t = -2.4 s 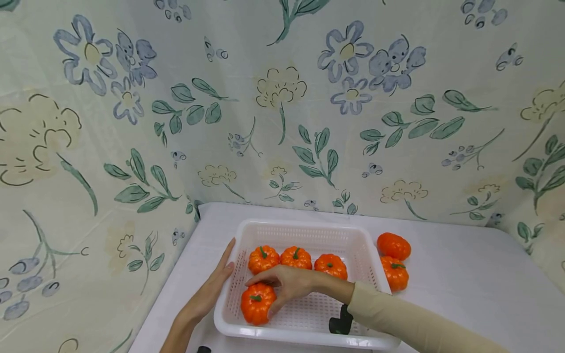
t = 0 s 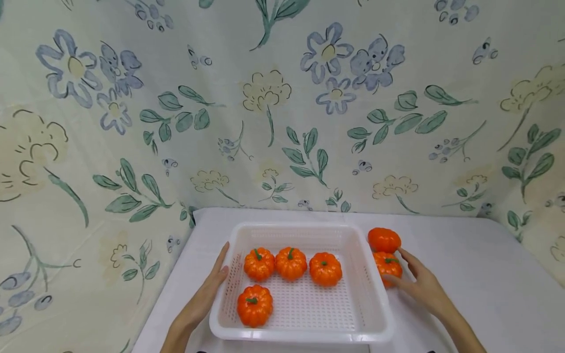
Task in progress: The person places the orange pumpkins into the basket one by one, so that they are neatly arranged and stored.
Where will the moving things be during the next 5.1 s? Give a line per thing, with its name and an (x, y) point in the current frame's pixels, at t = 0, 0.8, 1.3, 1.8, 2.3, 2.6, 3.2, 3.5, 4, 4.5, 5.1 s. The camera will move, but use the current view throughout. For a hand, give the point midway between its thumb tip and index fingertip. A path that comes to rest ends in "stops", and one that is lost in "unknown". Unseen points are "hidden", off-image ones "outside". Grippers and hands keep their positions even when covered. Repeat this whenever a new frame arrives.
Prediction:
small orange pumpkin: (387, 269) (395, 271) (393, 267) (391, 246) (375, 224) (352, 224) (315, 232) (302, 241) (292, 267) (292, 292) (291, 304)
right hand: (397, 263) (402, 267) (402, 263) (398, 243) (384, 220) (359, 220) (320, 230) (307, 238) (296, 264) (293, 289) (292, 301)

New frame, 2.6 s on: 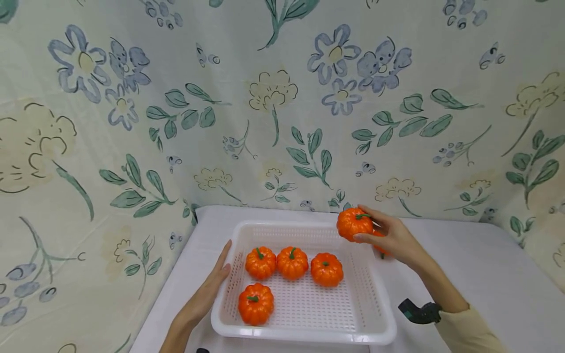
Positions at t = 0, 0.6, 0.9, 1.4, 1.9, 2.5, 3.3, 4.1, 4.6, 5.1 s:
small orange pumpkin: (355, 225) (319, 232) (305, 241) (295, 266) (294, 292) (292, 304) stops
right hand: (362, 221) (323, 230) (309, 238) (298, 263) (295, 289) (293, 300) (292, 301) (326, 247) (379, 222) (385, 240)

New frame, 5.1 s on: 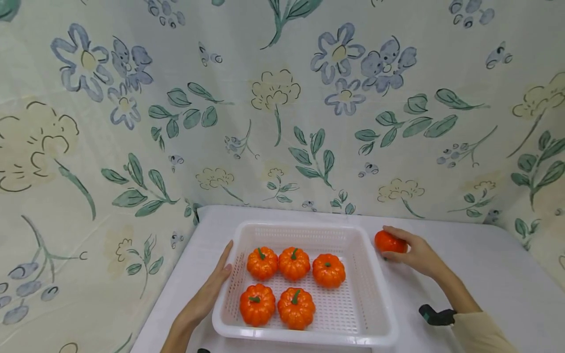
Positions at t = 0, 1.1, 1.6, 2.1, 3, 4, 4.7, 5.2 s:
small orange pumpkin: (390, 243) (391, 247) (390, 249) (394, 251) (391, 250) (387, 239) (364, 231) (332, 273)
right hand: (388, 242) (398, 236) (399, 239) (409, 246) (397, 246) (395, 233) (368, 228) (336, 268)

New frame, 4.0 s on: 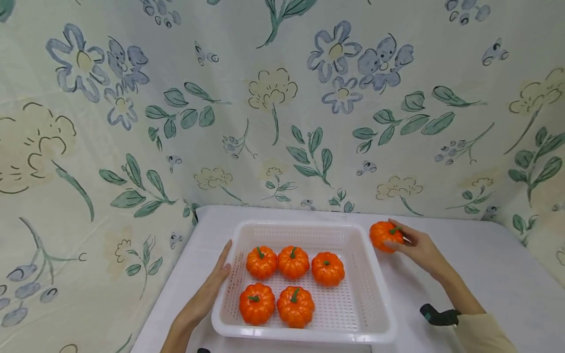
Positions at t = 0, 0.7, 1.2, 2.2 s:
small orange pumpkin: (386, 236) (362, 229) (331, 271) (338, 309)
right hand: (393, 231) (366, 226) (335, 266) (337, 313)

